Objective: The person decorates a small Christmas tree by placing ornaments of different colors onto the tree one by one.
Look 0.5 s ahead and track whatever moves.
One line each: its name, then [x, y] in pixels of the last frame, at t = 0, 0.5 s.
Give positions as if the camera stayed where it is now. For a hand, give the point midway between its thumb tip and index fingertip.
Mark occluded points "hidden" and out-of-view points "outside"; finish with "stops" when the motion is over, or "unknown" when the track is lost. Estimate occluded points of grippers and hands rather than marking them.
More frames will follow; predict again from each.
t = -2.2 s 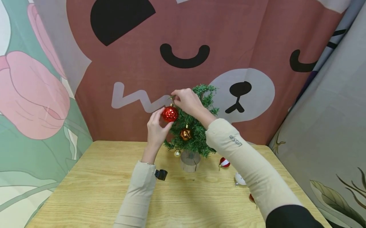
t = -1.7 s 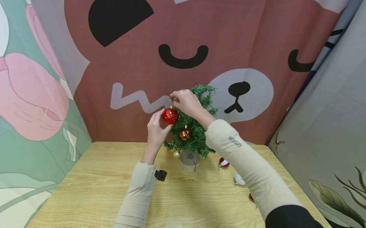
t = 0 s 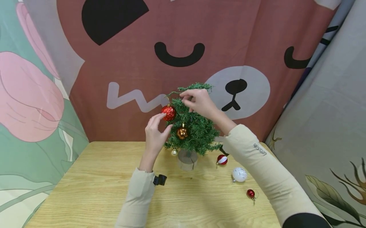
right hand: [182, 98] [195, 101]

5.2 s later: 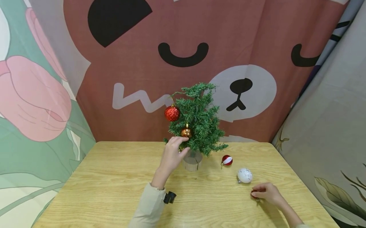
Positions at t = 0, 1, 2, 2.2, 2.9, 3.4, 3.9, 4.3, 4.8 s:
small shiny red ball ornament: [254, 194] [246, 189] [233, 184] [232, 183] [226, 179] [222, 177] [216, 174] [215, 170] [212, 165]
right hand: [254, 192] [247, 189] [236, 184] [236, 183] [230, 179] [225, 177] [221, 174] [219, 171] [215, 165]

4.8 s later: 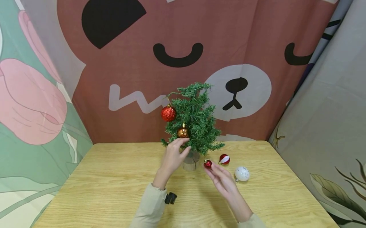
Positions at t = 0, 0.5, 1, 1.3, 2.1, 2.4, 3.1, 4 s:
small shiny red ball ornament: [208, 164] [205, 159] [204, 155] [202, 155] [201, 156] [202, 156] [198, 155] [196, 157]
left hand: [192, 144] [191, 147] [194, 151] [195, 152] [188, 154] [192, 153] [190, 143] [189, 143]
right hand: [212, 164] [209, 159] [209, 156] [207, 156] [206, 156] [206, 156] [203, 155] [201, 157]

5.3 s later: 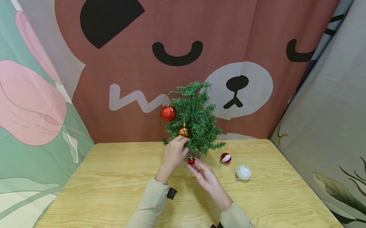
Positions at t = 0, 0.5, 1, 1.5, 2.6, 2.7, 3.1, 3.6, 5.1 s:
left hand: [190, 143] [190, 143] [190, 143] [191, 143] [195, 134] [195, 132] [196, 130] [198, 127] [200, 129]
right hand: [195, 160] [195, 159] [195, 160] [198, 162] [209, 167] [211, 167] [218, 169] [227, 169] [245, 169]

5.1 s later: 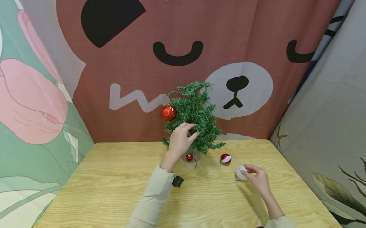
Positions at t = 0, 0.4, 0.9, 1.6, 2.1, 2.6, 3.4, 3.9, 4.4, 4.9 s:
white ball ornament: [242, 173] [243, 173] [243, 173] [243, 173] [240, 172] [238, 169] [232, 164] [228, 160] [221, 158] [217, 157]
right hand: [244, 169] [248, 171] [248, 172] [246, 172] [244, 172] [243, 170] [237, 166] [234, 163] [227, 160] [221, 160]

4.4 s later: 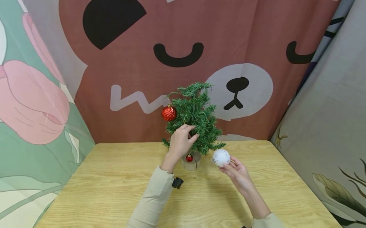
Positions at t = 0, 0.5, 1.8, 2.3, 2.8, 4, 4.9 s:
white ball ornament: [221, 158] [217, 157] [211, 150] [210, 150] [211, 150] stops
left hand: [199, 131] [199, 131] [197, 132] [207, 141] [208, 147] [204, 145] [205, 144]
right hand: [227, 160] [221, 161] [214, 155] [213, 153] [214, 153] [216, 155] [218, 153]

